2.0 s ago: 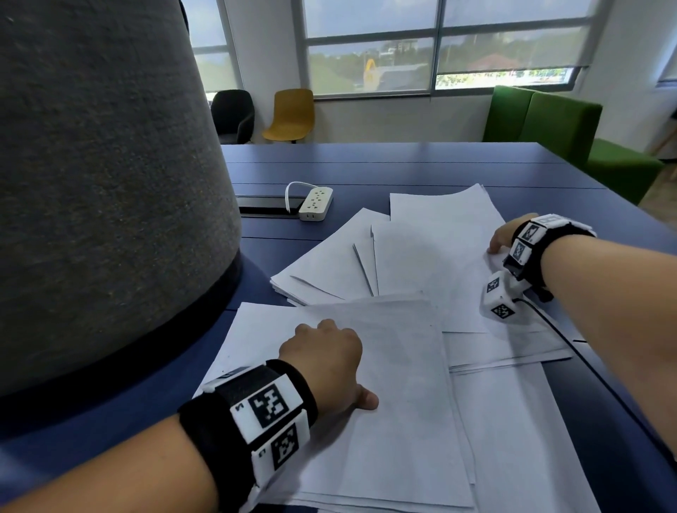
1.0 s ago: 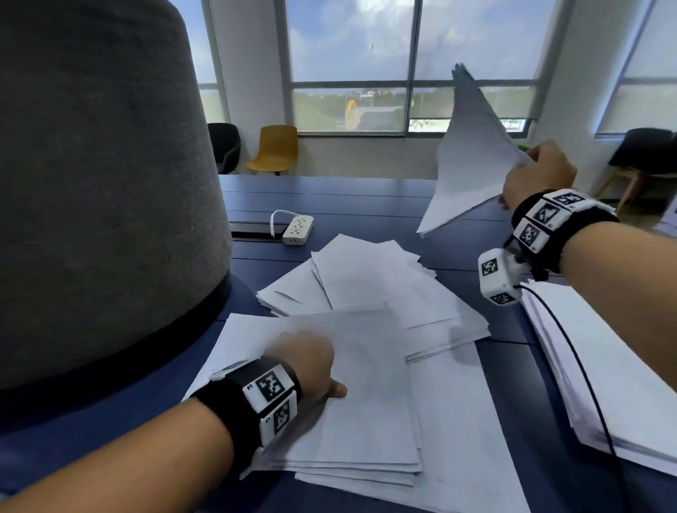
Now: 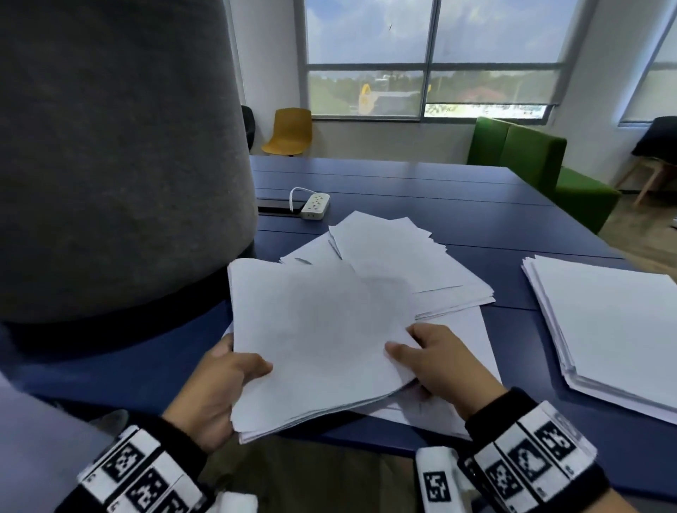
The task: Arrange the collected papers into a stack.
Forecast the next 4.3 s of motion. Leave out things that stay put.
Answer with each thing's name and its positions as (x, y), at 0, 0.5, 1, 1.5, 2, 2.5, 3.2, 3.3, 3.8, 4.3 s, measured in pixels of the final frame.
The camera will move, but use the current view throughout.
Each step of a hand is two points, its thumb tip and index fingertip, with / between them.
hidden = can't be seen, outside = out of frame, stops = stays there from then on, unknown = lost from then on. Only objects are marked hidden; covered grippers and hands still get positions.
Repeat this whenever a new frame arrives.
bunch of white paper sheets: (315, 341) (318, 366) (316, 364) (318, 374) (293, 398) (312, 366) (262, 418) (264, 418) (265, 416) (281, 394)
bunch of white paper sheets: (366, 333) (387, 321) (409, 309) (449, 299) (362, 315) hidden hidden hidden hidden hidden
bunch of white paper sheets: hidden hidden hidden hidden hidden (374, 314) (337, 319) (336, 319) (351, 306) (402, 281)
left hand: (268, 371)/(274, 337) (270, 370)/(277, 344) (261, 374)/(271, 341) (267, 384)/(276, 361) (268, 369)/(273, 355) (270, 364)/(270, 351) (202, 436)/(200, 396) (205, 434)/(202, 395) (208, 430)/(205, 394) (239, 403)/(235, 377)
right hand: (389, 341)/(392, 351) (411, 338)/(419, 351) (449, 325)/(451, 339) (487, 325)/(481, 329) (396, 353)/(390, 354) (303, 424)/(303, 437) (390, 336)/(418, 327) (384, 340)/(411, 327) (408, 329)/(419, 340) (453, 322)/(469, 336)

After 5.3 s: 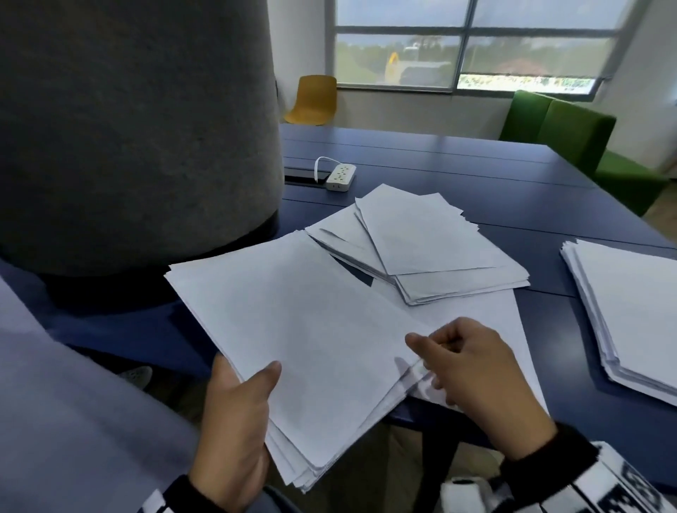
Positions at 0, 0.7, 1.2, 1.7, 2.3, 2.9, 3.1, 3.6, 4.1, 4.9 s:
bunch of white paper sheets: (301, 344) (495, 331) (663, 321) outside outside (667, 283) stops
bunch of white paper sheets: (428, 238) (428, 238) (428, 238) (428, 238) (428, 238) (428, 238) (428, 238) (413, 238) (418, 222) (334, 346)

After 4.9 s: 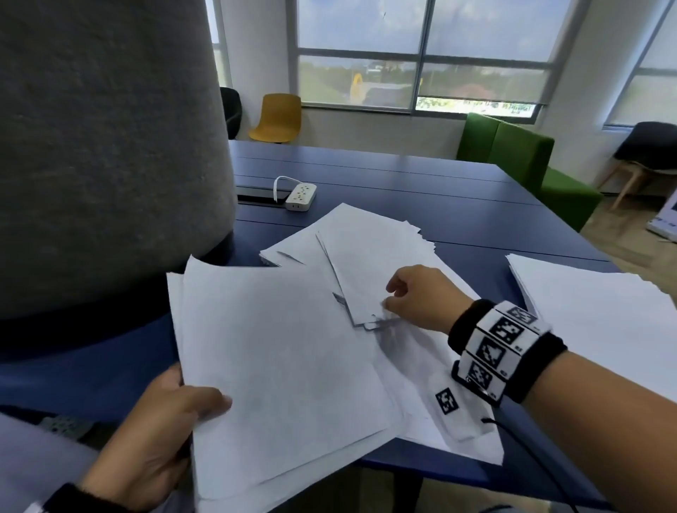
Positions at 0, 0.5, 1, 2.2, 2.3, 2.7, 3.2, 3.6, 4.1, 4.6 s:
bunch of white paper sheets: (286, 381) (274, 390) (280, 395) (265, 388) (264, 386) (264, 387) (270, 394) (255, 436) (259, 415) (255, 410)
bunch of white paper sheets: (376, 259) (368, 254) (316, 262) hidden hidden hidden hidden hidden hidden hidden
bunch of white paper sheets: hidden hidden (349, 237) (335, 240) (332, 239) (333, 238) (328, 240) (244, 362) hidden hidden
left hand: (228, 406)/(239, 373) (221, 396)/(234, 392) (222, 384)/(232, 380) (196, 400)/(213, 391) (196, 400)/(211, 391) (196, 399)/(210, 391) (193, 408)/(204, 403) (193, 395)/(210, 398) (182, 375)/(208, 381) (199, 413)/(215, 398)
right hand: (385, 297)/(390, 289) (355, 312)/(369, 302) (340, 315)/(348, 324) (328, 293)/(346, 285) (329, 292)/(346, 287) (342, 277)/(348, 280) (365, 273)/(359, 280) (364, 391)/(321, 392) (390, 446)/(333, 425) (353, 438)/(317, 421)

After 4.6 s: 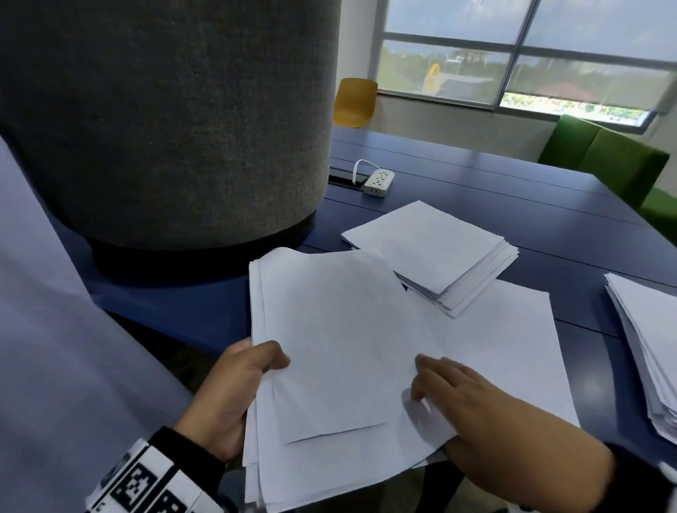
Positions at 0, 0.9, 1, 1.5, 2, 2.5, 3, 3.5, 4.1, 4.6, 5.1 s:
bunch of white paper sheets: (425, 243) (418, 232) (419, 231) (406, 220) hidden hidden hidden hidden hidden hidden hidden
bunch of white paper sheets: hidden hidden hidden hidden (429, 245) (429, 245) (423, 238) (419, 238) (418, 239) (424, 242) (482, 205)
left hand: (289, 363)/(301, 353) (289, 375)/(304, 348) (290, 373)/(304, 347) (280, 370)/(295, 361) (278, 336)/(293, 357) (292, 362)/(303, 354) stops
right hand: (432, 419)/(397, 395) (422, 273)/(431, 274) (436, 274)/(438, 279) (448, 268)/(438, 283) (440, 401)/(389, 394) (428, 302)/(435, 312) (435, 265)/(451, 266) (431, 258)/(454, 259) (439, 268)/(458, 264) (457, 265)/(465, 267) (535, 241)/(536, 242)

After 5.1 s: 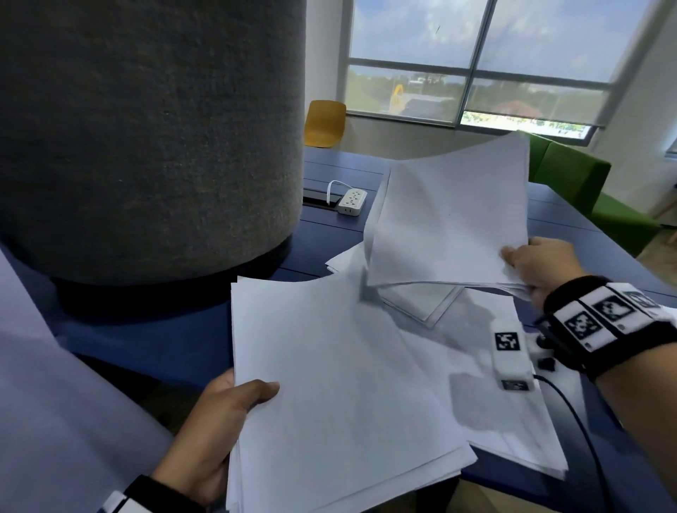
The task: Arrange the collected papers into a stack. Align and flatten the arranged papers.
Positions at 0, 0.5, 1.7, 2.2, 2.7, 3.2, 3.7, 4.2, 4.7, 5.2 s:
bunch of white paper sheets: (333, 393) (334, 410) (331, 395) (329, 387) (329, 387) (334, 391) (334, 396) (349, 353) (577, 343) outside
bunch of white paper sheets: (450, 222) (365, 353) hidden hidden hidden hidden hidden hidden hidden hidden
bunch of white paper sheets: (413, 296) (413, 296) (413, 296) (399, 261) (400, 263) (456, 236) hidden hidden hidden hidden
left hand: (278, 390)/(289, 375) (264, 369)/(284, 377) (271, 379)/(284, 376) (268, 388)/(277, 387) (268, 387)/(269, 391) (269, 387)/(273, 390) (283, 354)/(298, 368) (310, 380)/(309, 330) (527, 336)/(539, 296) (633, 354)/(631, 337)
right hand: (499, 253)/(500, 254) (439, 349)/(430, 356) (439, 296)/(454, 300) (410, 280)/(431, 280) (421, 289)/(431, 289) (490, 278)/(504, 283) (416, 367)/(425, 374) (428, 337)/(432, 337) outside outside

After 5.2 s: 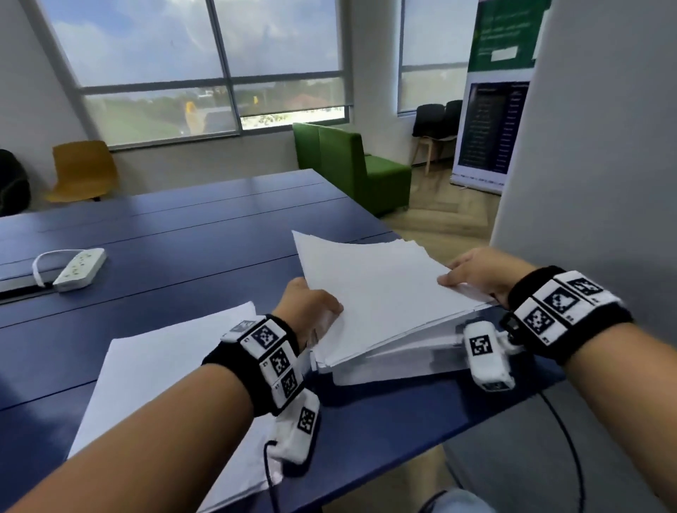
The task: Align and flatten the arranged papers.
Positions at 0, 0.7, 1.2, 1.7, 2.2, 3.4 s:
bunch of white paper sheets: (169, 386) (169, 386) (169, 386) (140, 438) (152, 442) (380, 291)
left hand: (337, 312)/(339, 295) (368, 370)/(316, 302) (164, 385)/(121, 386) (141, 444)/(102, 442) (113, 446)/(123, 436) (330, 311)/(321, 312)
right hand: (436, 284)/(446, 283) (413, 295)/(429, 291) (237, 358)/(257, 354) (210, 411)/(232, 393) (222, 428)/(246, 399) (442, 278)/(439, 280)

